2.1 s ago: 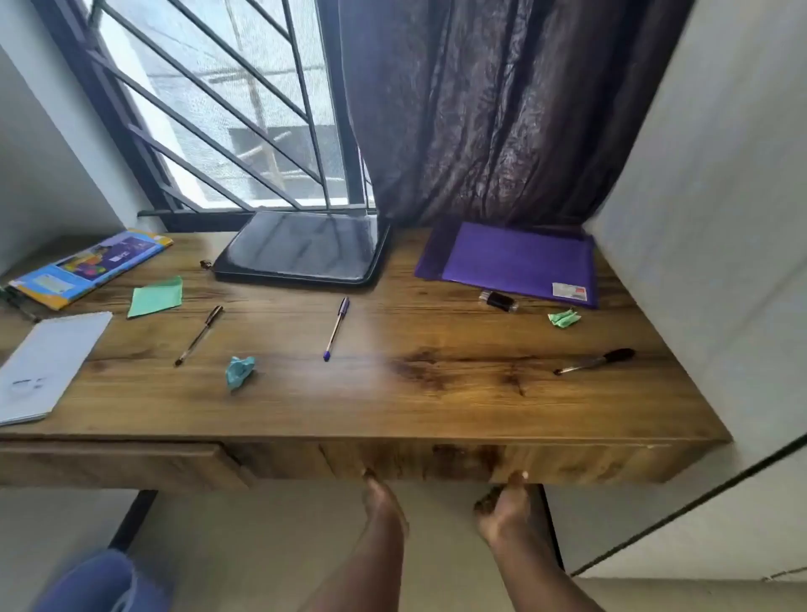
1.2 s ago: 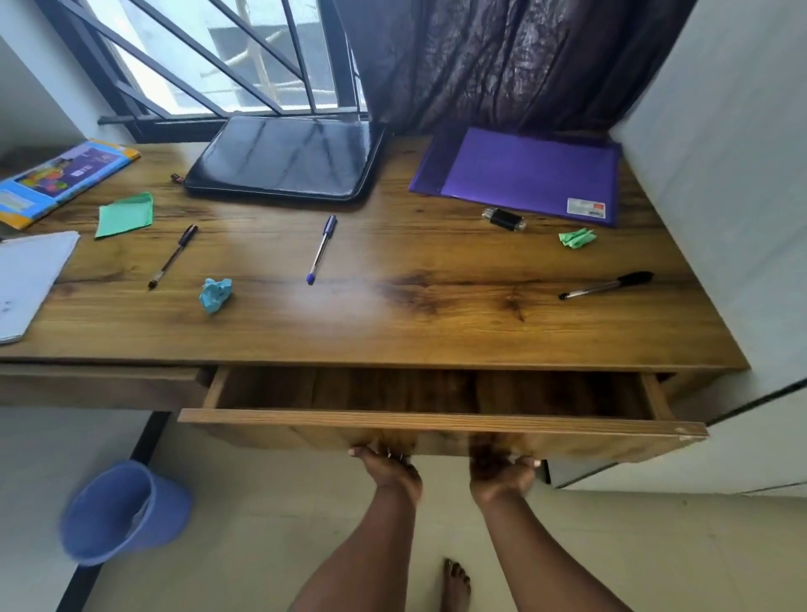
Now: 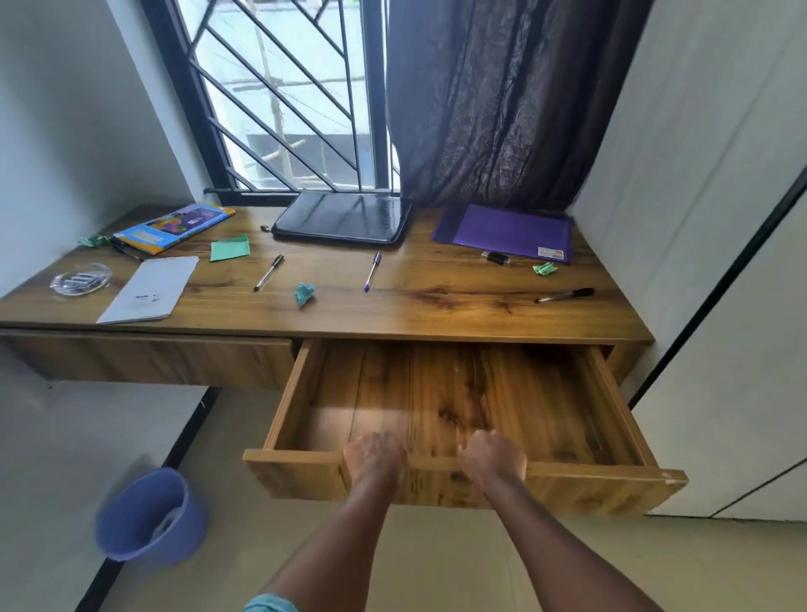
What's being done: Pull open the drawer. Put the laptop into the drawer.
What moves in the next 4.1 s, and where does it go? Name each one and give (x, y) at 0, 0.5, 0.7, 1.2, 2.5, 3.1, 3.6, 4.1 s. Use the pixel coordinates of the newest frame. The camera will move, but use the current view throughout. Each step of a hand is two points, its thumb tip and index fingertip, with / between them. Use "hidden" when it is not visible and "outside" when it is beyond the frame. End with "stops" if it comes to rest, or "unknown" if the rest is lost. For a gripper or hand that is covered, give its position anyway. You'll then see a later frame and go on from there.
wooden drawer: (451, 416) (449, 456) (451, 463) (456, 452) (488, 536) stops
left hand: (398, 445)/(389, 445) (391, 528)/(375, 529) (385, 559)/(369, 553) (382, 571)/(369, 573) (180, 328)/(194, 328) (244, 239)/(249, 248) (286, 207)/(286, 214) (291, 199)/(292, 207)
right hand: (465, 439)/(471, 456) (466, 554)/(475, 532) (472, 591)/(471, 554) (464, 579)/(463, 548) (220, 325)/(231, 336) (305, 240)/(319, 242) (365, 221)/(398, 222) (368, 214)/(399, 226)

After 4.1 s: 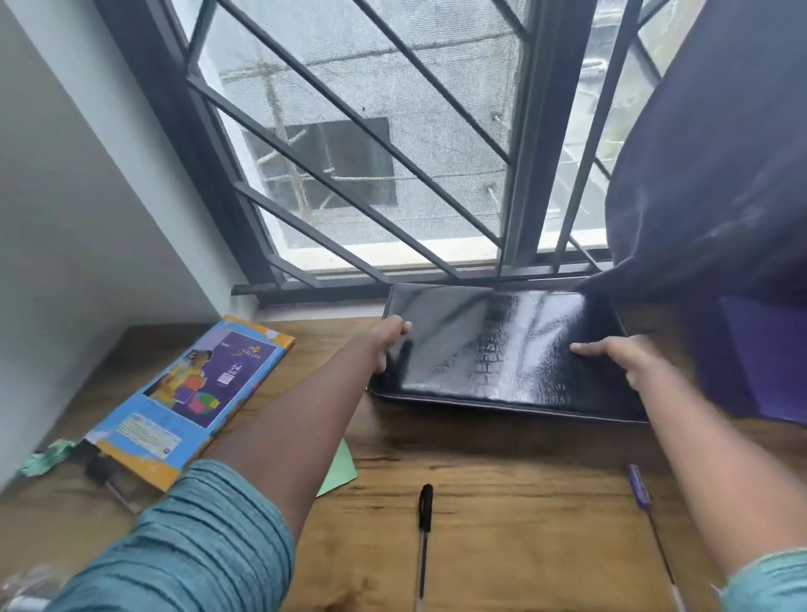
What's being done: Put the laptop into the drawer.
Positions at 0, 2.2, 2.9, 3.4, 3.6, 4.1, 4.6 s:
black laptop case: (504, 348) outside outside outside outside outside outside

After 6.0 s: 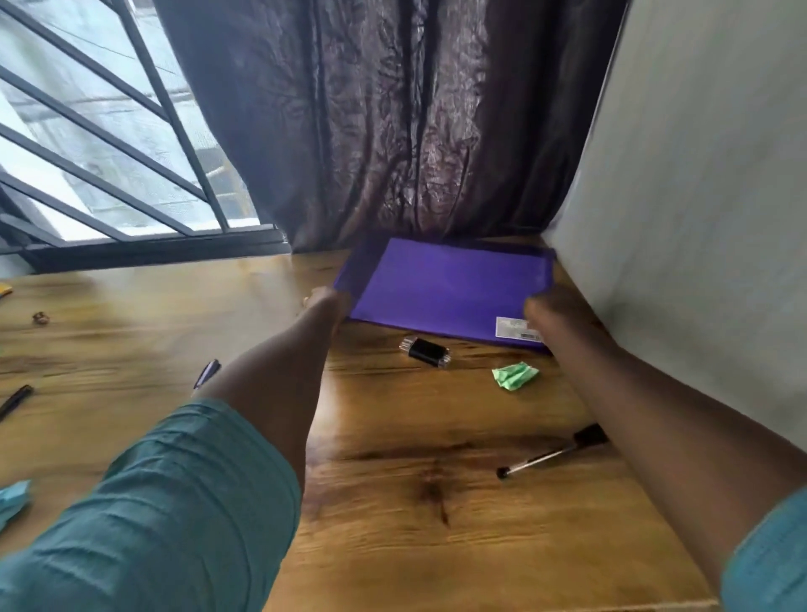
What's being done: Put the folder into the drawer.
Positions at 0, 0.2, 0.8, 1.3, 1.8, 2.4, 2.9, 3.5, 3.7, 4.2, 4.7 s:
purple plastic folder: (444, 290) (427, 284) (356, 257) (283, 283) outside (287, 516) outside outside outside (312, 607) (365, 538)

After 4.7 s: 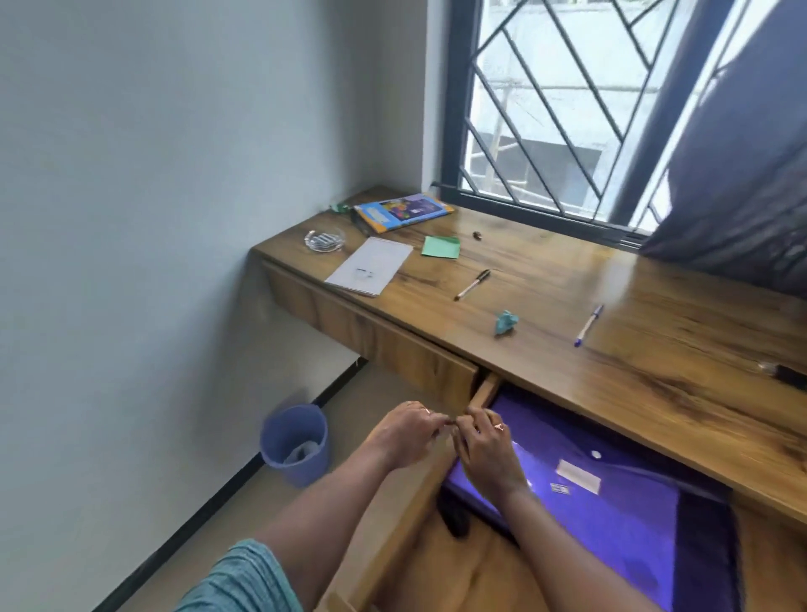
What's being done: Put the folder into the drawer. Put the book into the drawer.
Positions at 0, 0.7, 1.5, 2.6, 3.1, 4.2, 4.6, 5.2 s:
colorful blue and orange book: (402, 211) (402, 211) (402, 205) (405, 150) (355, 200) (514, 460) (588, 599) outside
left hand: (443, 425)/(449, 419) (312, 302)/(324, 288) (395, 223)/(390, 216) (380, 149)/(384, 139) (317, 199)/(317, 189) (449, 398)/(462, 396) (487, 533)/(496, 535) outside
right hand: (456, 431)/(458, 435) (339, 297)/(343, 295) (415, 215)/(414, 216) (410, 191)/(420, 197) (376, 235)/(374, 229) (579, 477)/(601, 494) outside outside

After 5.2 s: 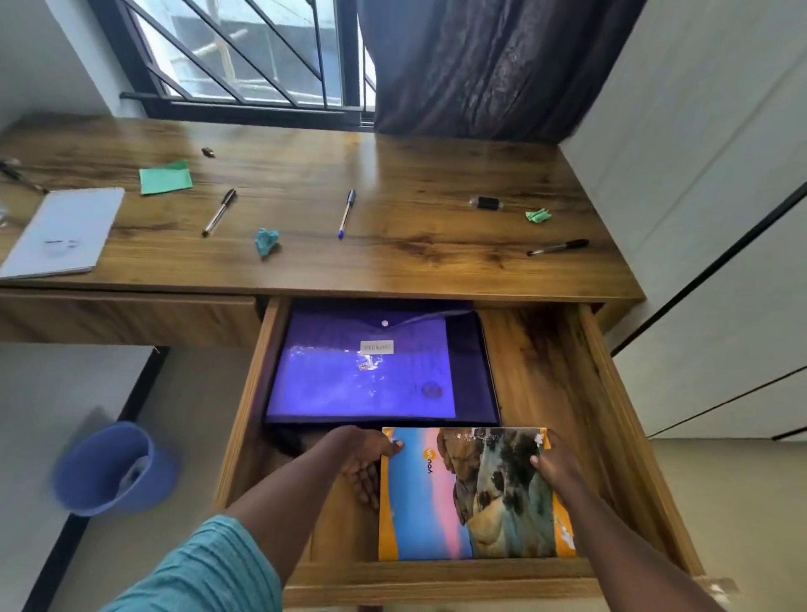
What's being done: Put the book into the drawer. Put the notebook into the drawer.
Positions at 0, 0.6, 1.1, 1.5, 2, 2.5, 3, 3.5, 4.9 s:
colorful blue and orange book: (473, 492) (480, 489) (524, 490) (528, 486) (535, 469) stops
left hand: (404, 447)/(382, 473) (423, 441)/(398, 450) (452, 462)/(427, 447) (433, 479)/(425, 467) (261, 440)/(257, 426) outside outside outside (7, 228)/(20, 238)
right hand: (534, 459)/(545, 433) (537, 438)/(545, 420) (524, 443)/(551, 415) (485, 433)/(504, 418) (275, 435)/(307, 432) (58, 420)/(69, 372) (59, 271)/(77, 265) (51, 253)/(81, 252) (40, 247)/(51, 246)

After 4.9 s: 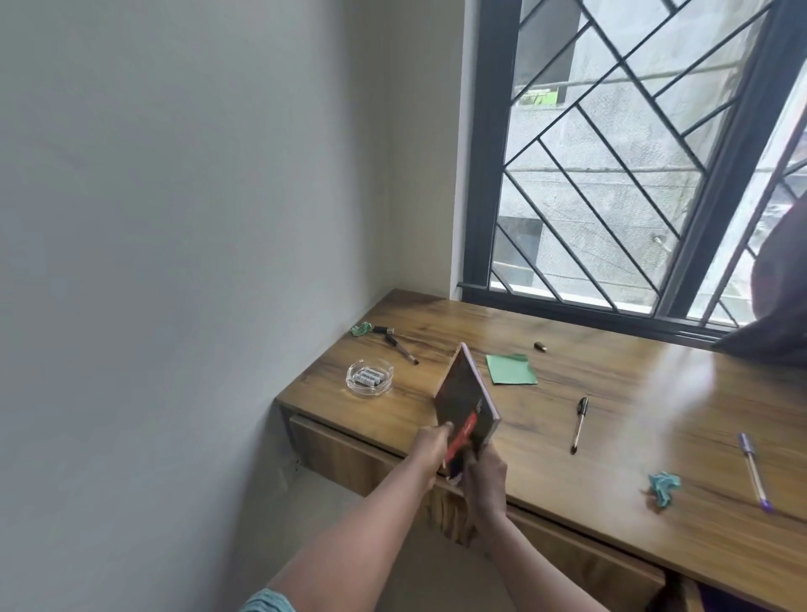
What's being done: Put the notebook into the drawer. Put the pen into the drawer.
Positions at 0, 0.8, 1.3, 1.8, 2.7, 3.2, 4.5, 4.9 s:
spiral notebook with black cover and white back: (465, 410) (468, 487) outside outside outside outside outside outside
blue-capped pen: (754, 471) (754, 471) (754, 471) (754, 471) (754, 471) (754, 471) (768, 477) outside
left hand: (449, 421)/(461, 436) (442, 578)/(456, 533) outside outside outside outside (799, 503)/(770, 497) outside
right hand: (465, 444)/(463, 439) (477, 563)/(481, 554) outside outside outside outside outside outside

